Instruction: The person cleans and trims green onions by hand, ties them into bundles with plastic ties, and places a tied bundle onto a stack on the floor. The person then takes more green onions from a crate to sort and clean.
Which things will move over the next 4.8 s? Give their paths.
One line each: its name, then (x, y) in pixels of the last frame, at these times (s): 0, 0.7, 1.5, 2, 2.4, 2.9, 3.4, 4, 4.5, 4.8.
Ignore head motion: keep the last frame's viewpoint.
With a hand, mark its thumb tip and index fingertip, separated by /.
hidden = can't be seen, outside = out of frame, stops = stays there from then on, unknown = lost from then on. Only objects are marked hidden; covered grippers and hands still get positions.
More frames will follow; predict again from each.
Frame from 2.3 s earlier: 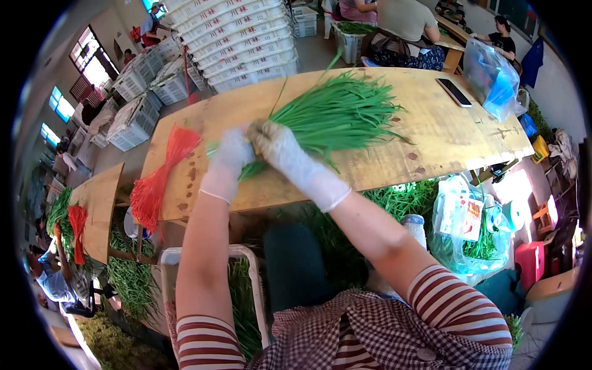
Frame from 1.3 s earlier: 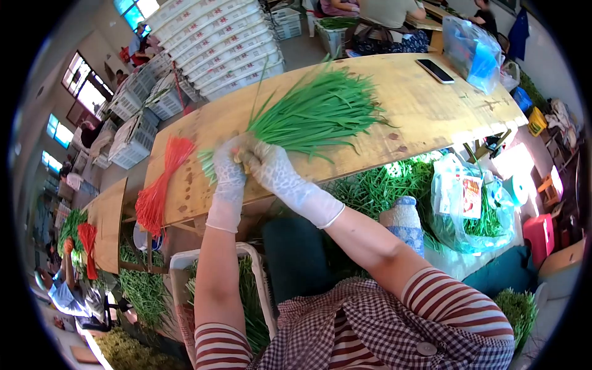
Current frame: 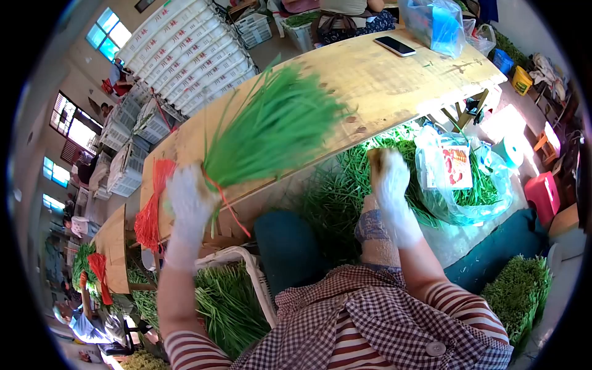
tied bundle of green onions: (252, 143) (467, 182) hidden hidden (541, 296) (544, 271) stops
left hand: (225, 193)/(200, 163) (447, 246)/(449, 209) (468, 280)/(480, 269) (475, 285)/(483, 277) (480, 285)/(487, 278) (482, 285)/(489, 278) (484, 283)/(490, 277) (481, 281)/(488, 275) (479, 274)/(487, 268) (471, 259)/(479, 252)
right hand: (369, 158)/(377, 152) (460, 224)/(449, 210) unknown

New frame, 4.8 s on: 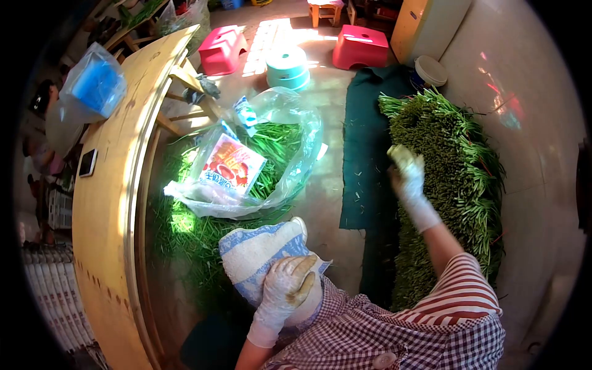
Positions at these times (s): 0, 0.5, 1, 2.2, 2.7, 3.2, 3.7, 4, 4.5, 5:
single red plastic tie: hidden hidden outside (134, 333) (139, 345) (98, 300) (100, 301) (101, 307) (102, 316) (102, 316)
left hand: (313, 276)/(312, 260) outside outside outside outside outside outside outside outside outside
right hand: (396, 172)/(393, 154) (311, 260)/(306, 239) (244, 299)/(236, 280) (143, 313)/(140, 296) (149, 346)/(143, 322) (98, 291)/(92, 285) (104, 305)/(100, 308) (119, 358)/(107, 352) outside outside

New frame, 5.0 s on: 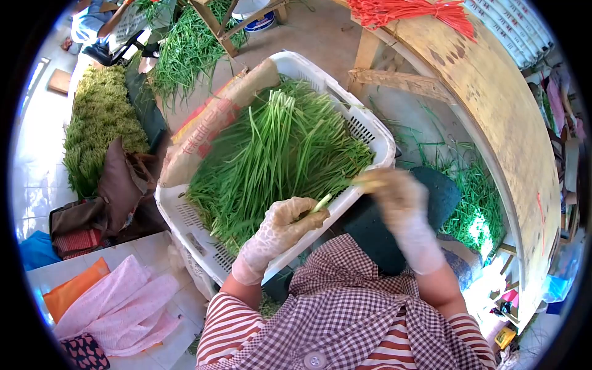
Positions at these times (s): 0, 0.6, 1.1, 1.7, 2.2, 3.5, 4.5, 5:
loose bunch of green onions: (273, 143) (275, 144) (301, 142) (322, 169) (317, 228) (335, 196) hidden (486, 168)
left hand: (322, 213)/(323, 208) (293, 136)/(253, 115) (305, 149)/(286, 124) (310, 162)/(312, 138) (306, 140)/(300, 132) (326, 201)/(329, 186) (353, 233)/(357, 216) (495, 178)/(508, 188)
right hand: (377, 187)/(377, 181) (392, 138)/(373, 136) (318, 134)/(327, 111) (312, 166)/(322, 136) (307, 234)/(304, 212) (333, 193)/(335, 164) (570, 172)/(578, 166) (498, 265)/(518, 270)

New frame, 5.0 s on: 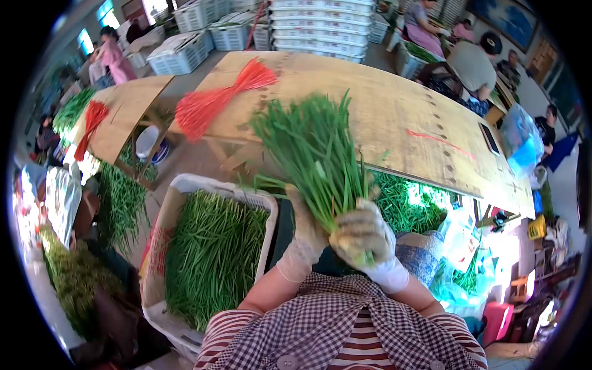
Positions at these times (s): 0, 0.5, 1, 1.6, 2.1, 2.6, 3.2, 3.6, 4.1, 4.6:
loose bunch of green onions: (326, 171) (376, 35) (409, 54) (345, 172) (349, 182) (350, 188) (333, 190) (323, 197) (324, 197) (304, 199)
left hand: (286, 188)/(337, 173) (404, 41)/(388, 16) (431, 78)/(407, 32) (289, 149)/(305, 134) (288, 150)/(298, 163) (312, 157)/(314, 168) (276, 162)/(278, 177) (272, 167)/(273, 179) (278, 168)/(278, 177) (244, 174)/(247, 182)
right hand: (336, 244)/(349, 236) (425, 92)/(440, 52) (382, 112)/(386, 87) (418, 203)/(417, 172) (443, 212)/(440, 205) (407, 215)/(408, 206) (404, 208)/(397, 202) (426, 209)/(424, 202) (415, 223)/(409, 222) (413, 203)/(410, 196)

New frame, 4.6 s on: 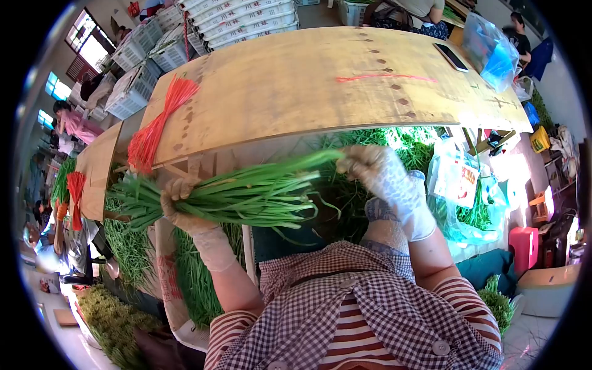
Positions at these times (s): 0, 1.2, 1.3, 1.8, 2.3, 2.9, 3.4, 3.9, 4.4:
loose bunch of green onions: (227, 196) (261, 144) (267, 145) (276, 149) (262, 144) (234, 177) (229, 180) (238, 177) (214, 171)
left hand: (163, 196)/(170, 201) (316, 153)/(298, 142) (323, 157)/(305, 145) (316, 148)/(299, 140) (306, 147)/(294, 142) (200, 157)/(204, 152) (182, 163)/(187, 160) (183, 162)/(190, 158) (146, 184)/(151, 183)
right hand: (347, 161)/(344, 153) (340, 178)/(340, 168) (352, 188)/(349, 178) (327, 173)/(327, 157) (373, 167)/(376, 139) (379, 7)/(380, 5) outside (400, 90)/(401, 86) (384, 176)/(378, 167)

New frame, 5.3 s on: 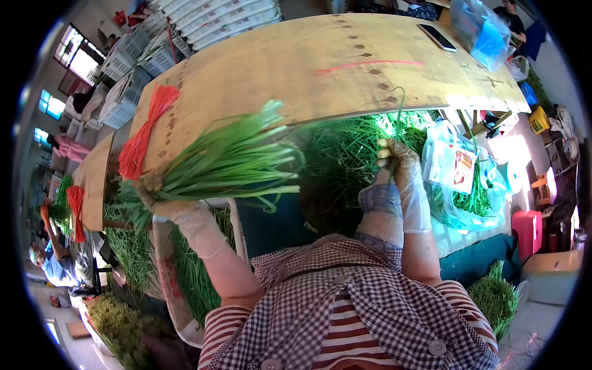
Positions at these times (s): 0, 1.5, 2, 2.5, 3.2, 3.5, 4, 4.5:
loose bunch of green onions: (204, 171) (221, 164) (207, 159) (214, 159) (204, 163) (214, 157) (222, 162) (221, 164)
left hand: (139, 187)/(146, 193) (155, 172)/(162, 180) (144, 178)/(152, 184) (153, 168)/(165, 177) (141, 170)/(152, 177) (153, 165)/(164, 172) (164, 162)/(173, 168) (151, 177)/(161, 188)
right hand: (393, 141)/(382, 142) (306, 166)/(304, 165) (344, 164)/(341, 157) (294, 195)/(288, 186) (350, 177)/(354, 172) (303, 191)/(280, 191) (260, 222)/(252, 189) (321, 168)/(318, 150)

